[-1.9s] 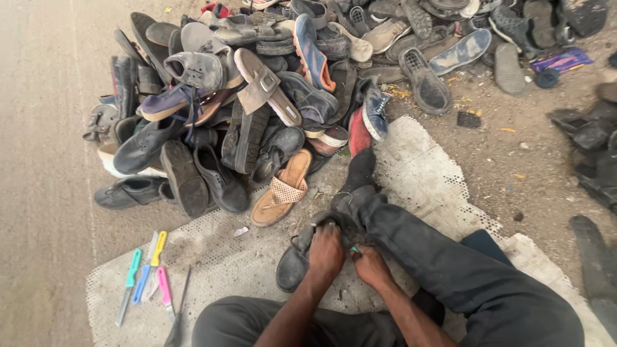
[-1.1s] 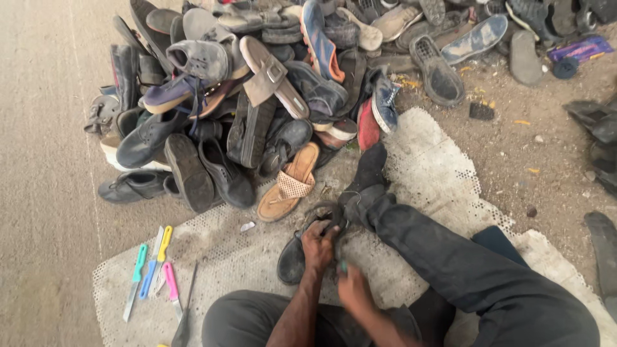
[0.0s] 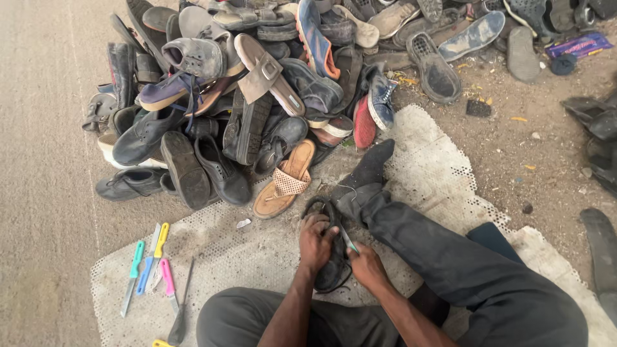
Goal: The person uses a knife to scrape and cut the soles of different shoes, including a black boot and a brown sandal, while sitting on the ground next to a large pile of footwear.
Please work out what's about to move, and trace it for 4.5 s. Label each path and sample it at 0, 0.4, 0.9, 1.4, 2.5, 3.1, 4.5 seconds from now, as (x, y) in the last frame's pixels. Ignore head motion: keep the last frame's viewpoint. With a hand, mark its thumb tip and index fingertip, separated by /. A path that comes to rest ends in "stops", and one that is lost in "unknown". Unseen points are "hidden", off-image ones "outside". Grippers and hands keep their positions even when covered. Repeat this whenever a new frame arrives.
black shoe (sole part): (330, 251) (327, 250) (326, 251) (326, 249) (343, 241) (340, 231) (337, 244)
black shoe upper: hidden hidden hidden hidden hidden (302, 224) (300, 252)
teal-handled knife: (349, 242) (349, 251) (346, 246) (350, 264) (369, 269) (351, 293) (309, 205)
left hand: (337, 230)/(331, 227) (333, 230)/(332, 229) (328, 230)/(330, 233) (326, 227)/(327, 229) (346, 228)/(322, 212) (313, 230)/(305, 221) (308, 217)/(307, 225)
right hand: (349, 250)/(351, 249) (350, 264)/(354, 264) (348, 260)/(350, 258) (350, 273)/(354, 274) (366, 280)/(368, 285) (349, 302)/(351, 300) (324, 222)/(317, 208)

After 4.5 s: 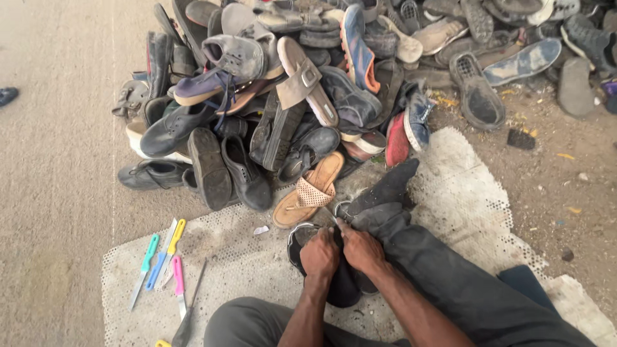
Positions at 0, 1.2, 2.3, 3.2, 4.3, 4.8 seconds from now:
black shoe (sole part): (361, 265) (356, 244) stops
black shoe upper: (318, 265) (312, 265) (283, 265) (281, 261) hidden hidden
teal-handled knife: (333, 218) (346, 257) (391, 268) (375, 282) (382, 273) (378, 262)
left hand: (331, 230)/(328, 238) (316, 234)/(314, 242) (334, 241)/(323, 226) (334, 246)/(329, 249) outside (306, 245)/(306, 247)
right hand: (346, 237)/(340, 222) (360, 278)/(353, 258) (397, 284)/(397, 275) (381, 291)/(376, 272) (376, 291)/(381, 281) (365, 279)/(367, 277)

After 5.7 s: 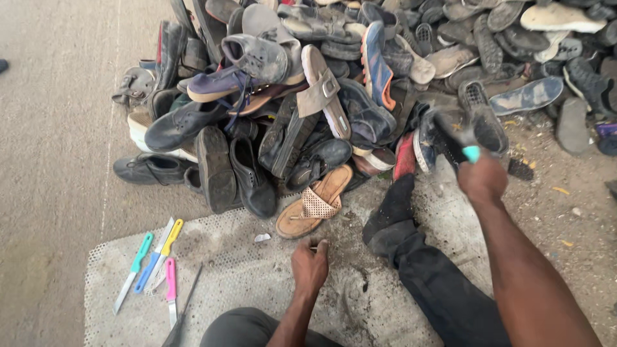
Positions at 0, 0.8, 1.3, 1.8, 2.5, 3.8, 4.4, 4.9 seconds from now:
teal-handled knife: (469, 151) (510, 91) (325, 202) (359, 302) hidden (338, 341) stops
tan sandal with perforated strap: (315, 202) (315, 202) (313, 203) (317, 255) (370, 325) (329, 288) (328, 262) (309, 274)
left hand: (324, 242)/(321, 243) (308, 234)/(303, 232) (281, 233)/(273, 231) (297, 237)/(295, 222) outside/(383, 337) (340, 254)/(321, 222) (319, 236)/(302, 231) (308, 286)/(283, 276)
right hand: (467, 164)/(474, 155) (458, 162)/(455, 154) (324, 213)/(328, 206) (355, 298)/(371, 286) (394, 341)/(387, 323) (337, 286)/(330, 268) (338, 294)/(355, 270) (210, 315)/(201, 297)

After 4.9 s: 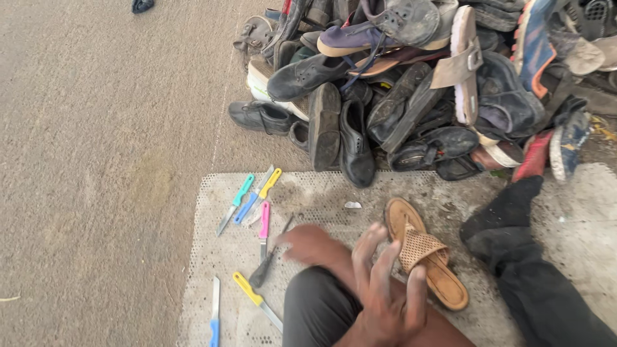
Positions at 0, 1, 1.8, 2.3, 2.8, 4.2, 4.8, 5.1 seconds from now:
tan sandal with perforated strap: (424, 253) (445, 261) (426, 216) (438, 217) (476, 231) (446, 235) (425, 221) (491, 253)
black-handled screwdriver: (268, 258) hidden (448, 339) (434, 320) (436, 325) (436, 307) (433, 301) (451, 321)
left hand: (415, 265)/(399, 248) (379, 226)/(371, 224) (385, 216)/(402, 214) (387, 217)/(406, 213) (404, 234)/(418, 225) (403, 239)/(408, 235) (388, 224)/(405, 221) (403, 233)/(432, 243)
right hand: (282, 263)/(275, 244) (414, 286)/(436, 268) (438, 337)/(434, 316) (432, 334)/(429, 314) (435, 339)/(429, 313) (433, 321)/(427, 298) (428, 312)/(427, 290) (446, 334)/(439, 305)

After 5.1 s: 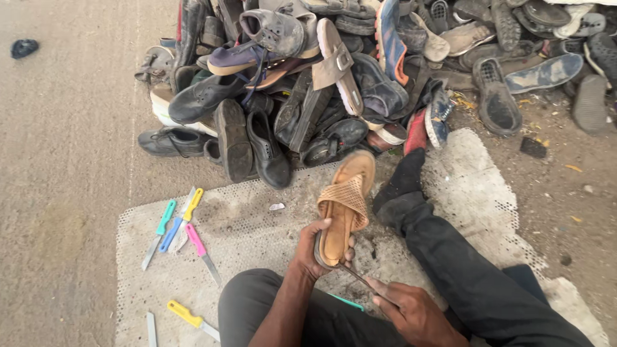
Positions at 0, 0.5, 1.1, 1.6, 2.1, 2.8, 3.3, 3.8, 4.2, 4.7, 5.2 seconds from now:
tan sandal with perforated strap: (344, 208) (339, 221) (337, 219) (322, 211) (335, 213) (317, 239) (316, 222) (316, 200) (331, 217) (337, 238) (347, 261)
black-handled screwdriver: (372, 285) (358, 283) (380, 275) (347, 278) (358, 261) (333, 216) (326, 193) (344, 207) (357, 217) (331, 289) hidden
left hand: (325, 221)/(351, 224) (331, 225)/(349, 231) (328, 217)/(349, 225) (317, 219)/(328, 218) (336, 229)/(324, 211) (326, 219)/(312, 199) (328, 194)/(312, 179) (280, 167)/(284, 178) (309, 183)/(307, 174) (313, 194)/(306, 183) (334, 219)/(330, 202)
right hand: (376, 300)/(368, 277) (361, 301)/(359, 276) (372, 284)/(368, 268) (344, 294)/(349, 282) (352, 277)/(356, 259) (347, 228)/(339, 219) (331, 207)/(340, 208) (312, 226)/(317, 208) (362, 228)/(356, 210) (344, 297)/(343, 277) (342, 245)/(358, 225)

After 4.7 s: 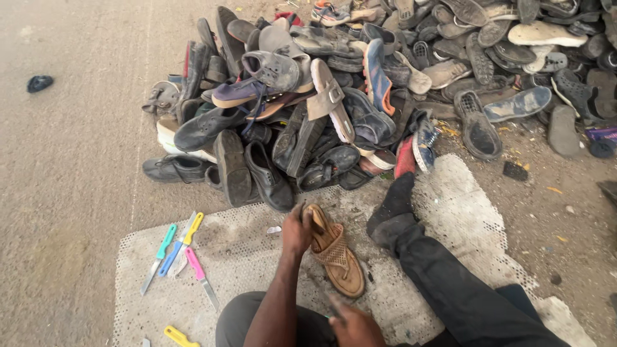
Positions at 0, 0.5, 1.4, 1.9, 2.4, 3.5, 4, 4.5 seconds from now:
teal-handled knife: (343, 308) (343, 308) hidden hidden hidden (337, 321) (384, 279) (382, 247)
tan sandal with perforated strap: (334, 252) (344, 270) (349, 288) (337, 258) (336, 252) (318, 255) (322, 252) (329, 249)
black-handled screwdriver: (329, 301) hidden hidden (393, 263) stops
left hand: (311, 210)/(304, 199) (331, 231)/(327, 215) (332, 215)/(339, 232) (286, 201)/(289, 217) (349, 268)/(345, 247) (342, 245)/(334, 241) (347, 241)/(339, 240) (356, 236)/(348, 237)
right hand: (341, 309)/(340, 289) (339, 255)/(353, 236) (342, 259)/(357, 264) (361, 268)/(363, 270) (360, 242)/(360, 248) (350, 330)/(353, 322) (390, 297)/(391, 285) (390, 271)/(390, 263)

